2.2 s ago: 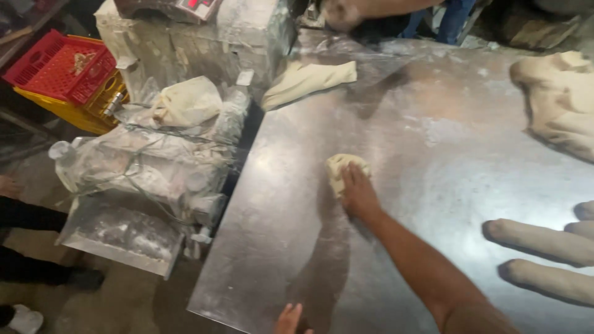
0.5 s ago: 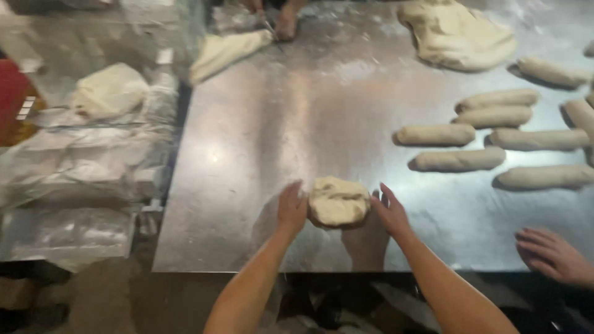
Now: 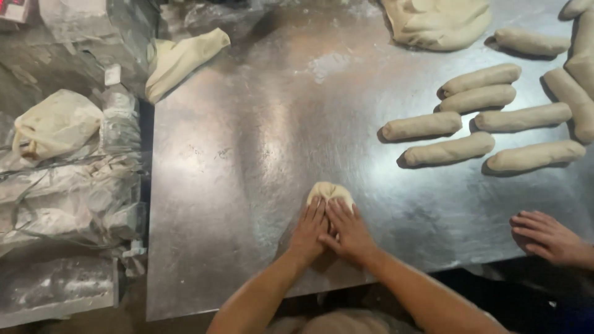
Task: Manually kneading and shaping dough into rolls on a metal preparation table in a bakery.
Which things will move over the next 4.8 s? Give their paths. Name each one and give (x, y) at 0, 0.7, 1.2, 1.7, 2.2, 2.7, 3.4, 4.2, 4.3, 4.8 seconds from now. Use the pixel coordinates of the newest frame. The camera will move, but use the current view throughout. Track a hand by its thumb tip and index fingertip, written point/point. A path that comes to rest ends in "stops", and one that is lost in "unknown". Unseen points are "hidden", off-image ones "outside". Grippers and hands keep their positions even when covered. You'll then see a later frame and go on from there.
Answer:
pale dough piece: (330, 206) (332, 211) (331, 219) (326, 217) (327, 226) (330, 231) (334, 226) (338, 237) (337, 231) (339, 224)
left hand: (330, 230)/(328, 204) (315, 199)/(315, 192) (311, 221)/(309, 203) (320, 247)/(320, 232) (314, 224)/(314, 209) (324, 239)/(320, 215) (330, 222)/(329, 211) (337, 220)/(334, 215) stops
right hand: (322, 235)/(330, 203) (344, 199)/(343, 192) (342, 209)/(344, 198) (331, 231)/(327, 215) (318, 211)/(324, 211) (326, 228)/(328, 212) (331, 210)/(339, 214) (337, 212)/(346, 215) (338, 209)/(343, 208) (338, 207)/(345, 209)

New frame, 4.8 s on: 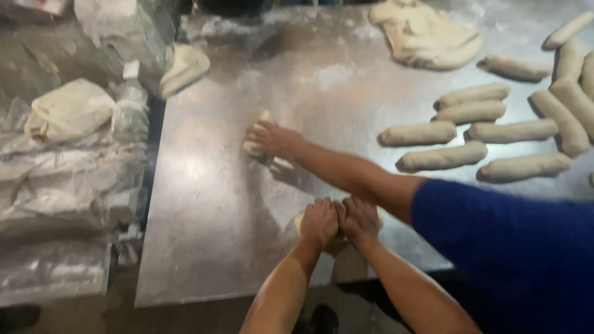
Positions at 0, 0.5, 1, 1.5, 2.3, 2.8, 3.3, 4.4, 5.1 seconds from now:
pale dough piece: (338, 225) (341, 250) (339, 226) (338, 224) (330, 221) (330, 221) (414, 101) (392, 122) (392, 122)
left hand: (338, 223)/(336, 217) (341, 259)/(340, 244) (336, 230)/(327, 208) (338, 225)/(330, 201) (328, 223)/(319, 200) (296, 232)/(298, 213) (371, 121)/(364, 107) (274, 217)/(259, 194) (273, 215)/(253, 191)
right hand: (338, 207)/(344, 211) (342, 242)/(346, 236) (336, 231)/(349, 208) (334, 225)/(341, 201) (322, 227)/(332, 199) (358, 231)/(363, 209) (458, 95)/(462, 85) (311, 213)/(323, 186) (310, 210)/(324, 184)

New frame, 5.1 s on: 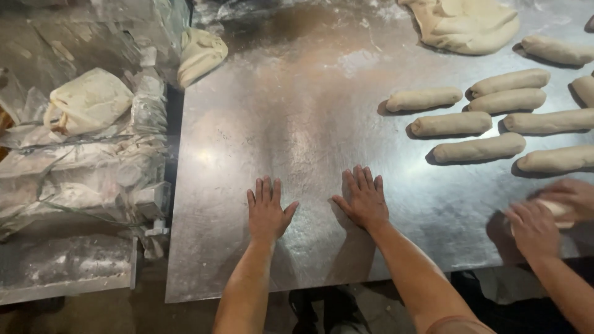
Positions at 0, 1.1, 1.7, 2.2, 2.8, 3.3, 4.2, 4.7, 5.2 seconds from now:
pale dough piece: hidden (266, 131) (279, 138) (326, 210) (334, 214) (329, 219) (331, 223) (330, 211) (333, 226)
left hand: (297, 203)/(276, 179) (301, 180)/(287, 159) (282, 146)/(284, 140) (334, 227)/(335, 222) (338, 228)/(324, 205) (323, 233)/(323, 213) (336, 249)/(338, 235) (331, 226)/(325, 202) (328, 226)/(325, 220)
right hand: (334, 197)/(349, 171) (337, 200)/(352, 173) (338, 202)/(352, 175) (352, 217)/(354, 197) (341, 224)/(347, 203) (334, 230)/(334, 220) (347, 248)/(343, 226) (322, 229)/(330, 199) (342, 226)/(335, 216)

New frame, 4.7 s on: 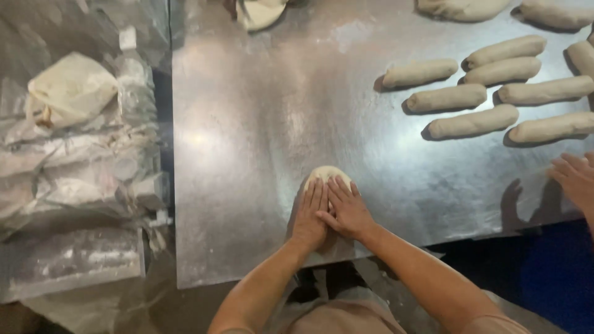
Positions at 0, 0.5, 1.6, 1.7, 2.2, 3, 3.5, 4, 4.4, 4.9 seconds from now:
pale dough piece: (328, 191) (330, 206) (338, 213) (332, 214) (338, 199) (341, 209) (340, 215) stops
left hand: (328, 205)/(322, 182) (326, 205)/(323, 200) (329, 223)/(322, 203) (335, 222)/(325, 206) (338, 208)/(325, 185) (337, 216)/(332, 208) (348, 225)/(333, 208) (350, 233)/(333, 211) (345, 223)/(335, 202) (351, 238)/(341, 215)
right hand: (320, 208)/(328, 179) (339, 205)/(332, 196) (330, 209)/(329, 197) (332, 206)/(334, 200) (334, 198)/(335, 190) (339, 211)/(343, 207) (345, 212)/(346, 205) (345, 217)/(352, 210) (348, 219)/(350, 201) (354, 235)/(350, 211)

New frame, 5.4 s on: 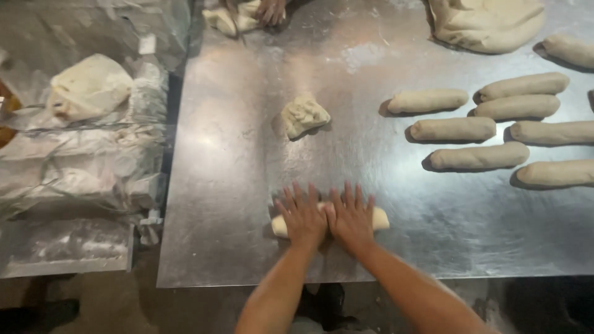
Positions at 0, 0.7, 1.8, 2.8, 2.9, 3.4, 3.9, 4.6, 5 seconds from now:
pale dough piece: (329, 221) (333, 235) (552, 201) stops
pale dough piece: (304, 116) (304, 116) (322, 97) (336, 208) (328, 207) (326, 218) (334, 203) (337, 220) (337, 229)
left hand: (326, 204)/(309, 182) (295, 243)/(292, 217) (327, 125)/(314, 103) (325, 213)/(309, 193) (334, 219)/(322, 196) (329, 233)/(331, 218) (324, 176)/(322, 168) (322, 208)/(322, 189) (324, 213)/(324, 200)
right hand: (329, 208)/(336, 188) (367, 241)/(372, 215) (406, 214)/(397, 198) (347, 203)/(351, 186) (334, 219)/(339, 194) (337, 227)/(341, 210) (335, 178)/(331, 163) (335, 202)/(334, 188) (326, 196)/(335, 183)

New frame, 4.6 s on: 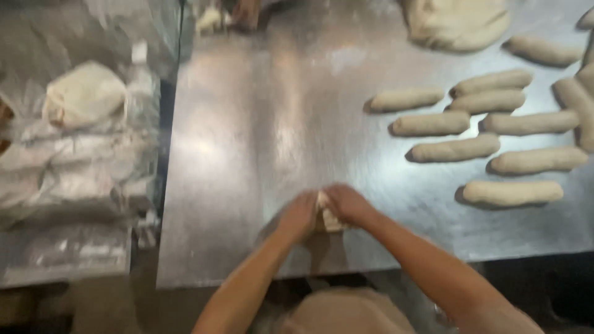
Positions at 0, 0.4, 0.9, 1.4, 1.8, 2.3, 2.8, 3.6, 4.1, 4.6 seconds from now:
left hand: (313, 204)/(313, 186) (315, 208)/(315, 196) (320, 199)/(319, 194) (320, 206)/(318, 198) (324, 198)/(320, 179) (315, 200)/(313, 193) (320, 202)/(314, 189) (330, 217)/(316, 199) (327, 218)/(315, 197) (325, 230)/(312, 199)
right hand: (325, 198)/(324, 184) (317, 192)/(325, 180) (323, 190)/(327, 191) (328, 201)/(326, 187) (325, 194)/(329, 183) (319, 201)/(328, 196) (321, 191)/(331, 184) (325, 219)/(335, 202) (336, 215)/(334, 189) (342, 227)/(336, 201)

